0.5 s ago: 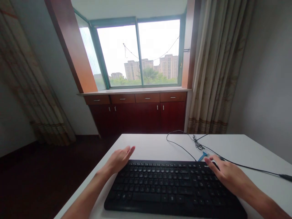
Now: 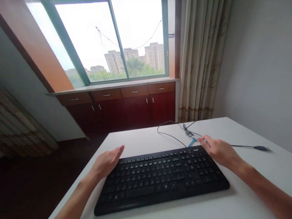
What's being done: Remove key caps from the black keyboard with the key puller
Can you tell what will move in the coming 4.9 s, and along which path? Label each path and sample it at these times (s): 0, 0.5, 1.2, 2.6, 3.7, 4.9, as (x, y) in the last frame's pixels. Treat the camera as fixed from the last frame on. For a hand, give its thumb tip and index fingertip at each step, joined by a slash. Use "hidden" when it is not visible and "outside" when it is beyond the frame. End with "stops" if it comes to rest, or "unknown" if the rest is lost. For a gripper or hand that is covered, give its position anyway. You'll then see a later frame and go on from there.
left hand: (123, 148)/(122, 154) (145, 167)/(141, 168) (149, 172)/(146, 176) (125, 149)/(117, 162) (125, 148)/(115, 162) (156, 180)/(152, 168)
right hand: (201, 140)/(202, 143) (203, 144)/(194, 140) (203, 144)/(198, 140) (196, 146)/(199, 146) (209, 144)/(218, 145) unknown

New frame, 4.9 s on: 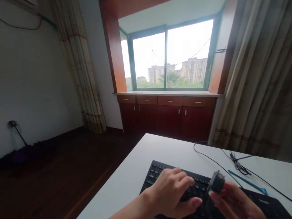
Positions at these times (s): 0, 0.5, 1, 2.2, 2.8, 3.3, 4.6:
dark grey key puller with wire loop: hidden (216, 202) (211, 204) (215, 195) (218, 191) (218, 194) (208, 211)
left hand: (201, 206)/(194, 187) (202, 213)/(201, 198) (203, 209)/(205, 196) (191, 189)/(195, 185) (190, 184)/(192, 176) (195, 191)/(195, 183) (164, 153)/(154, 158)

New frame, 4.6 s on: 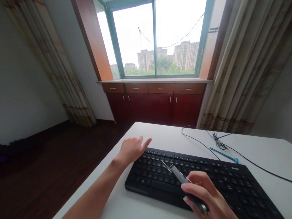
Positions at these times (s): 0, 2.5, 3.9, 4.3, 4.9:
dark grey key puller with wire loop: (186, 184) (195, 166) (200, 162) (199, 162) (197, 162)
left hand: (151, 139)/(142, 145) (170, 165)/(178, 160) (171, 166)/(177, 158) stops
right hand: (190, 196)/(184, 189) (198, 168)/(196, 163) (207, 161)/(200, 157) (204, 162)/(199, 159) (202, 166)/(198, 159)

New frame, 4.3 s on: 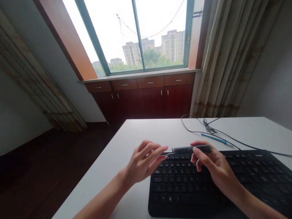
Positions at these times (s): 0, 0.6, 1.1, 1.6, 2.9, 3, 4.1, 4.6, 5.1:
dark grey key puller with wire loop: (191, 150) (189, 150) (189, 150) (189, 150) (190, 147) (190, 147) (191, 148) (190, 148) (200, 157)
right hand: (195, 149)/(191, 146) (193, 153)/(190, 147) (193, 153)/(189, 147) (193, 153)/(189, 147) (194, 149)/(191, 144) (194, 150)/(191, 144) (196, 148)/(191, 144) (195, 149)/(190, 145) (189, 159)/(186, 153)

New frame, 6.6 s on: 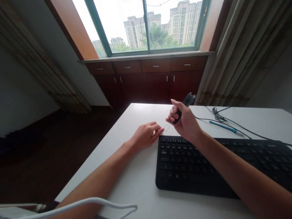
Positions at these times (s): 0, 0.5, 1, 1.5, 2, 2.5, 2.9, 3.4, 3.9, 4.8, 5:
dark grey key puller with wire loop: (182, 108) (172, 116) (171, 116) (174, 119) (173, 120) (171, 125) (175, 122) (186, 114) (181, 109) (173, 117) (173, 118)
left hand: (163, 130)/(160, 134) (164, 130)/(157, 138) (164, 133)/(158, 141) (163, 135)/(159, 142) (164, 140)/(165, 137) (173, 141)/(178, 132) (171, 141)/(179, 133) (165, 144)/(165, 138) (162, 134)/(162, 133) (164, 150)/(156, 144) (158, 147)/(151, 142)
right hand: (171, 99)/(176, 111) (160, 114)/(171, 123) (159, 114)/(168, 122) (161, 116)/(170, 126) (161, 117)/(169, 130) (161, 118)/(167, 130) (165, 115)/(168, 129) (175, 107)/(180, 120) (168, 107)/(178, 117) (160, 116)/(169, 127) (160, 116)/(167, 127)

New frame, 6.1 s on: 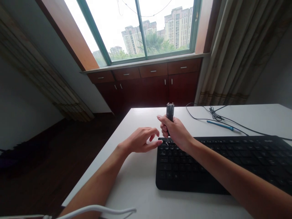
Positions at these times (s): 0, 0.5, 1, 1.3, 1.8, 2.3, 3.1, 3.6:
black keyboard: (225, 164) (233, 163) (231, 158) (227, 159) stops
dark grey key puller with wire loop: (169, 117) (180, 101) (181, 101) (179, 110) (174, 118) (170, 119) stops
left hand: (161, 142)/(158, 138) (172, 198)/(185, 144) (167, 179)/(177, 134) (168, 160)/(170, 128) (166, 154)/(163, 134) (166, 152)/(162, 137) (163, 147)/(166, 136) (159, 140)/(164, 139)
right hand: (158, 115)/(165, 125) (166, 102)/(174, 112) (168, 101)/(175, 111) (165, 107)/(175, 116) (162, 115)/(169, 125) (158, 116)/(165, 127) stops

